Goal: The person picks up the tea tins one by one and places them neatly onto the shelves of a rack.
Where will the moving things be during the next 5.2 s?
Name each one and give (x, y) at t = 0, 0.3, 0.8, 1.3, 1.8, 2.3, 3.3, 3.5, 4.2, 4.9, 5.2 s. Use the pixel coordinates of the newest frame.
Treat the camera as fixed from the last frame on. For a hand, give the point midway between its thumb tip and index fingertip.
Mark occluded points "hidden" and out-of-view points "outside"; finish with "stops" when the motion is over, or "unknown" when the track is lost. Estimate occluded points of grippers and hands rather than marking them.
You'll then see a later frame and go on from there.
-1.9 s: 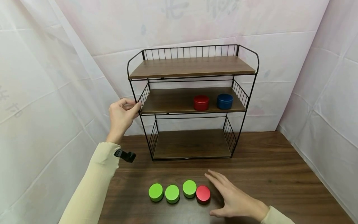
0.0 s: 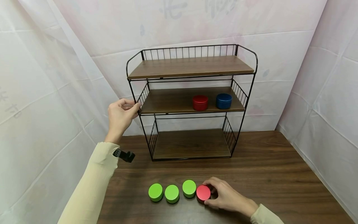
red round tea tin: (203, 194) (204, 194) (206, 188) (204, 177) (193, 164) (183, 146) (173, 107) (172, 103) stops
right hand: (198, 196) (199, 196) (201, 190) (199, 179) (188, 164) (179, 146) (169, 107) (168, 102) (164, 101) (167, 99) (170, 103)

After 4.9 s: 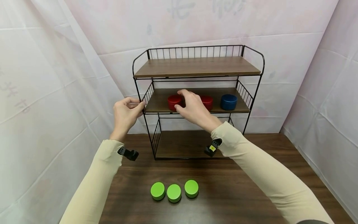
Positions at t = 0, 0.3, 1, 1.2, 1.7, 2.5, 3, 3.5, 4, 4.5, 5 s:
right hand: (171, 99) (174, 103) (182, 131) (186, 145) (196, 165) (194, 182) (189, 187) (186, 188) stops

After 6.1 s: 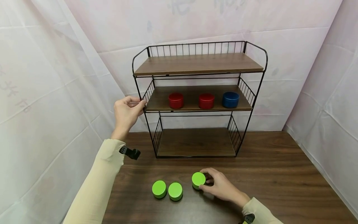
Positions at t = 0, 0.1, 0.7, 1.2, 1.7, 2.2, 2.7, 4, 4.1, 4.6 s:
green round tea tin: (199, 180) (201, 177) (210, 158) (214, 147) (219, 142) (222, 144) (221, 147) stops
right hand: (194, 181) (196, 177) (207, 159) (211, 147) (216, 141) (219, 144) (219, 147) (214, 162) (213, 164) (193, 179)

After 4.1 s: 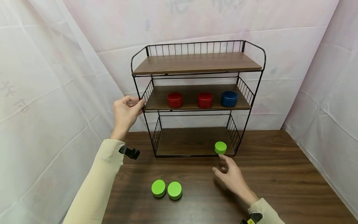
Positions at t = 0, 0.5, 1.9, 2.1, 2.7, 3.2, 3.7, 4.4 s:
green round tea tin: (175, 190) (175, 190) (174, 190) (174, 191) (174, 190) (175, 191) (175, 191) (179, 184)
right hand: (212, 163) (192, 178) (170, 189) (170, 189) (170, 190) (170, 191) (171, 191) (175, 184)

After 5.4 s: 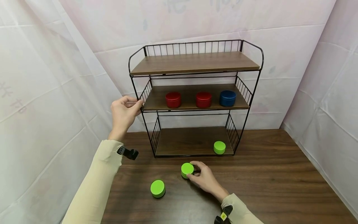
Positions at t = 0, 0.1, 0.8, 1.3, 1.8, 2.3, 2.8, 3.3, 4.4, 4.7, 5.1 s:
green round tea tin: (187, 170) (188, 169) (195, 158) (199, 152) (199, 149) stops
right hand: (183, 170) (185, 169) (192, 158) (196, 152) (196, 149) (196, 147) (197, 147) (192, 148) (157, 180) (153, 185) (151, 188)

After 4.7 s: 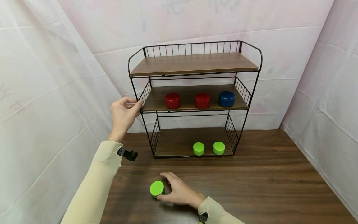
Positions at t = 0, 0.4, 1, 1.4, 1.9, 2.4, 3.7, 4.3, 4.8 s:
green round tea tin: (157, 189) (157, 189) (157, 190) (157, 189) (157, 184) (160, 175) (174, 152) (177, 150) (177, 150)
right hand: (153, 186) (151, 189) (151, 190) (151, 190) (152, 184) (155, 175) (170, 152) (172, 150) (172, 148)

